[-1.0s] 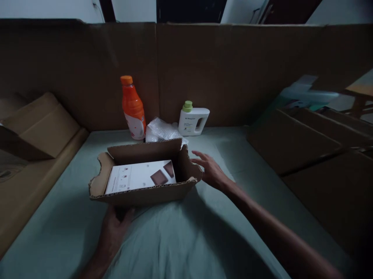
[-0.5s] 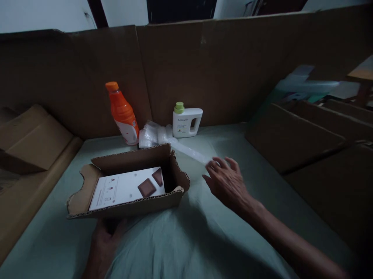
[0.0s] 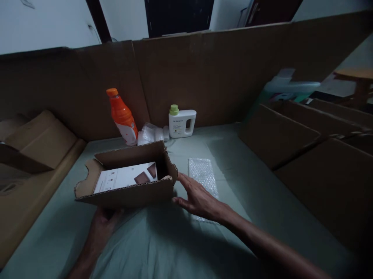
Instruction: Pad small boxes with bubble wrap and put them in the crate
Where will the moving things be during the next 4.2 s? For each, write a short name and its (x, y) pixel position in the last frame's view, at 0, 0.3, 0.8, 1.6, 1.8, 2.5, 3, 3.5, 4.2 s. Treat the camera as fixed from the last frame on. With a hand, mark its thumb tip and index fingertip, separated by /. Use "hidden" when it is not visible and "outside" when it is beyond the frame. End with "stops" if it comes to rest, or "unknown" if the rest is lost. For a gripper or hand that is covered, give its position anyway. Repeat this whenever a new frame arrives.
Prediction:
cardboard box with white carton: (127, 180) (150, 161) (151, 164) stops
bubble wrap sheet: (202, 182) (202, 182) (200, 189) (206, 223) (205, 222) (210, 236) (210, 249) (206, 247) (209, 268)
left hand: (123, 204)/(115, 193) (139, 185)/(132, 175) (164, 242)/(168, 222) (192, 239)/(194, 219) (191, 235)/(190, 212) (195, 240)/(196, 222) (197, 253)/(202, 237) (192, 257)/(189, 236) (198, 263)/(200, 248)
right hand: (175, 200)/(171, 174) (182, 181)/(179, 163) (206, 216)/(197, 217) (228, 245)/(222, 233) (227, 254)/(220, 246) (221, 258)/(215, 246) (227, 263)/(221, 250) (218, 249)/(212, 240) (212, 272)/(203, 246)

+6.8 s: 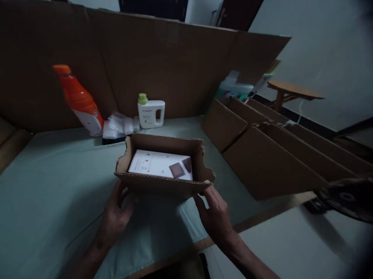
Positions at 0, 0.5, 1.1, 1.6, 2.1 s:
cardboard box with white carton: (163, 168) (173, 173) (197, 139) (211, 130) (212, 128)
left hand: (137, 193)/(129, 174) (152, 180)/(145, 167) (181, 144)/(174, 130) unknown
right hand: (197, 194)/(194, 190) (201, 217)/(205, 199) (209, 174)/(221, 156) (209, 165)/(213, 152) (209, 165)/(209, 155)

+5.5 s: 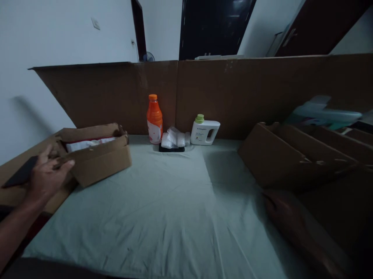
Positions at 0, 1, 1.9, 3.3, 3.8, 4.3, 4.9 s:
cardboard box with snack bags: (94, 155) (179, 202) (171, 171) (177, 158) stops
bubble wrap sheet: (178, 137) (178, 137) (182, 138) (219, 177) (243, 226) (254, 248) (234, 208)
left hand: (73, 160)/(69, 162) (146, 233)/(146, 228) (154, 196)/(152, 194) (158, 190)/(149, 175) (236, 240)/(239, 239) (244, 227)/(244, 227) (225, 182)/(226, 177)
right hand: (266, 197)/(258, 194) (207, 232)/(206, 227) (184, 148)/(182, 145) (227, 180)/(226, 168) (258, 245)/(247, 235) (248, 273)/(238, 243) (237, 250)/(232, 233)

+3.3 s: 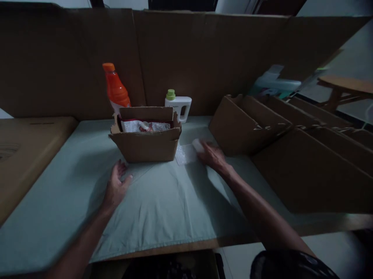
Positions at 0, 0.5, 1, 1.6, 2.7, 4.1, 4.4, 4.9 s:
bubble wrap sheet: (190, 152) (203, 191) (210, 206) (201, 177) (200, 181) (199, 183) (195, 188) (195, 195)
left hand: (132, 173)/(122, 161) (200, 203)/(204, 201) (209, 190)/(209, 190) (197, 155)/(198, 150) (186, 206)/(188, 180) (192, 215)/(199, 202) (185, 205)/(189, 193) (185, 206)/(189, 194)
right hand: (199, 153)/(198, 142) (217, 203)/(210, 197) (210, 224)/(203, 204) (204, 209)/(201, 196) (211, 199)/(206, 196) (209, 209)/(202, 206) (212, 214)/(204, 204) (210, 213)/(203, 203)

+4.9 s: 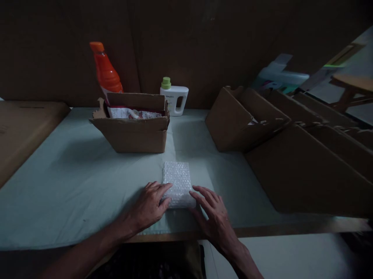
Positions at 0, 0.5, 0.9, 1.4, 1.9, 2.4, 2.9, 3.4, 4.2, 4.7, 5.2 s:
cardboard box with snack bags: (134, 126) (134, 126) (134, 126) (134, 126) (137, 122) (138, 119) (137, 121) (171, 106) (252, 178) (280, 191) (286, 176)
bubble wrap sheet: (178, 184) (176, 185) (177, 178) (170, 194) (138, 95) (129, 123) (132, 120) (163, 136) (232, 170) (272, 181) (277, 168)
left hand: (169, 195)/(174, 184) (170, 191)/(173, 180) (166, 188)/(164, 173) (167, 200)/(172, 187) (114, 126)/(119, 121) (113, 133)/(122, 129) (109, 133)/(96, 115) (131, 119)/(135, 108) (198, 170)/(200, 157) (232, 179)/(221, 158) (251, 183)/(237, 160)
right hand: (193, 203)/(187, 193) (186, 199)/(182, 188) (185, 183)/(181, 176) (177, 198)/(173, 190) (152, 104)/(151, 100) (141, 121)/(139, 119) (178, 106)/(178, 104) (187, 122)/(189, 119) (261, 217)/(265, 214) (256, 242)/(289, 234) (282, 237)/(284, 222)

